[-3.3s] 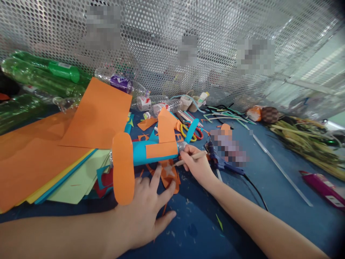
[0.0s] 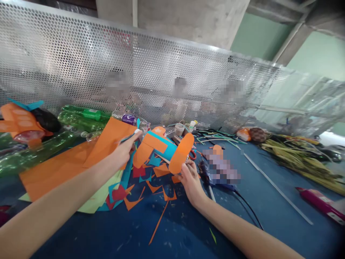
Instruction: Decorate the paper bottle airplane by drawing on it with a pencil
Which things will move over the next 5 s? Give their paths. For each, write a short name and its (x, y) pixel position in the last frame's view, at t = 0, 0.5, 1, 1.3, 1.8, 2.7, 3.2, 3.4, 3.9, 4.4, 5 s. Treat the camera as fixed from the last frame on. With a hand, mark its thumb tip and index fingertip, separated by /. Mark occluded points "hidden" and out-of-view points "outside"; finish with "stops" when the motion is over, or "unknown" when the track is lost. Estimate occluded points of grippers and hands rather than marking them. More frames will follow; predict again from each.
blue and orange paper bottle airplane: (161, 147) (165, 152) (157, 169) (161, 169) (161, 167) (164, 168) (164, 167) (164, 166) (163, 170) stops
wooden pencil: (190, 167) (190, 167) (190, 167) (191, 169) (186, 191) (168, 207) (175, 201) (184, 186) (181, 194) (178, 187) (173, 188)
left hand: (141, 131)/(141, 138) (133, 144)/(137, 135) (143, 149)/(138, 147) (147, 170)/(147, 158) (150, 165)/(149, 155) (149, 177)/(152, 157) (150, 177)/(154, 156) (159, 175)/(156, 164) (165, 235)/(157, 205) (164, 236)/(162, 211) (164, 238)/(161, 208)
right hand: (184, 164)/(186, 165) (190, 160)/(192, 160) (181, 162)/(187, 163) (180, 164)/(190, 161) (173, 192)/(177, 191) (160, 210)/(160, 207) (165, 204)/(165, 200) (180, 182)/(175, 177) (171, 185)/(169, 191) (168, 181)/(172, 185) (165, 185)/(170, 186)

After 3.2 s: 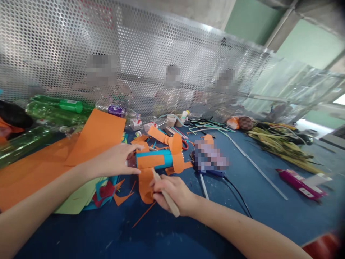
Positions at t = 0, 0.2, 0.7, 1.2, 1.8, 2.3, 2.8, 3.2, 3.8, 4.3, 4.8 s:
wooden pencil: (165, 194) (175, 178) (172, 185) (169, 179) (164, 180) (165, 180) (163, 183) (167, 181) (168, 185) (166, 188) (166, 183)
left hand: (140, 171)/(144, 149) (149, 169)/(146, 157) (157, 226)/(148, 197) (156, 227)/(154, 203) (156, 229)/(153, 200) (154, 226)/(154, 198) (155, 225)/(153, 199) (155, 225)/(154, 197) (153, 227)/(154, 199) (155, 227)/(156, 201) (155, 227)/(157, 202)
right hand: (155, 197)/(155, 194) (171, 174)/(166, 169) (162, 178)/(160, 183) (159, 173)/(163, 178) (156, 178)/(161, 178) (157, 174)/(165, 179) (154, 180)/(160, 182) (160, 176)/(167, 181) (159, 180)/(167, 184) (157, 183)/(164, 186) (155, 178)/(163, 182)

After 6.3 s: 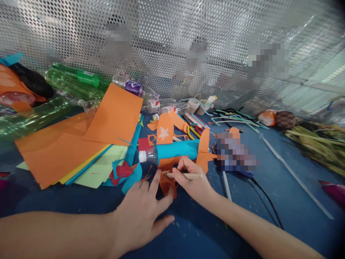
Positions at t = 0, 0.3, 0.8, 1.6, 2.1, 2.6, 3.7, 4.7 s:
wooden pencil: (183, 176) (182, 176) (187, 169) (187, 169) (187, 170) (187, 170) (187, 170) (184, 172)
right hand: (173, 168)/(182, 175) (172, 169)/(179, 174) (178, 161)/(185, 169) (176, 162)/(184, 169) (176, 162)/(184, 169) (176, 162)/(183, 169) (177, 162)/(184, 170) (175, 166)/(182, 171)

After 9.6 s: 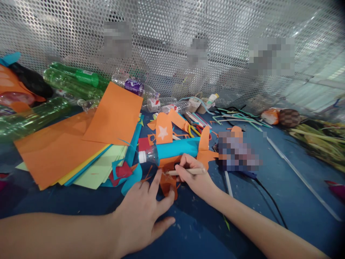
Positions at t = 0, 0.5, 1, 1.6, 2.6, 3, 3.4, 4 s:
wooden pencil: (186, 172) (186, 172) (193, 168) (188, 171) stops
right hand: (175, 165)/(182, 170) (176, 164)/(183, 171) (187, 155)/(187, 167) (176, 163)/(185, 171) stops

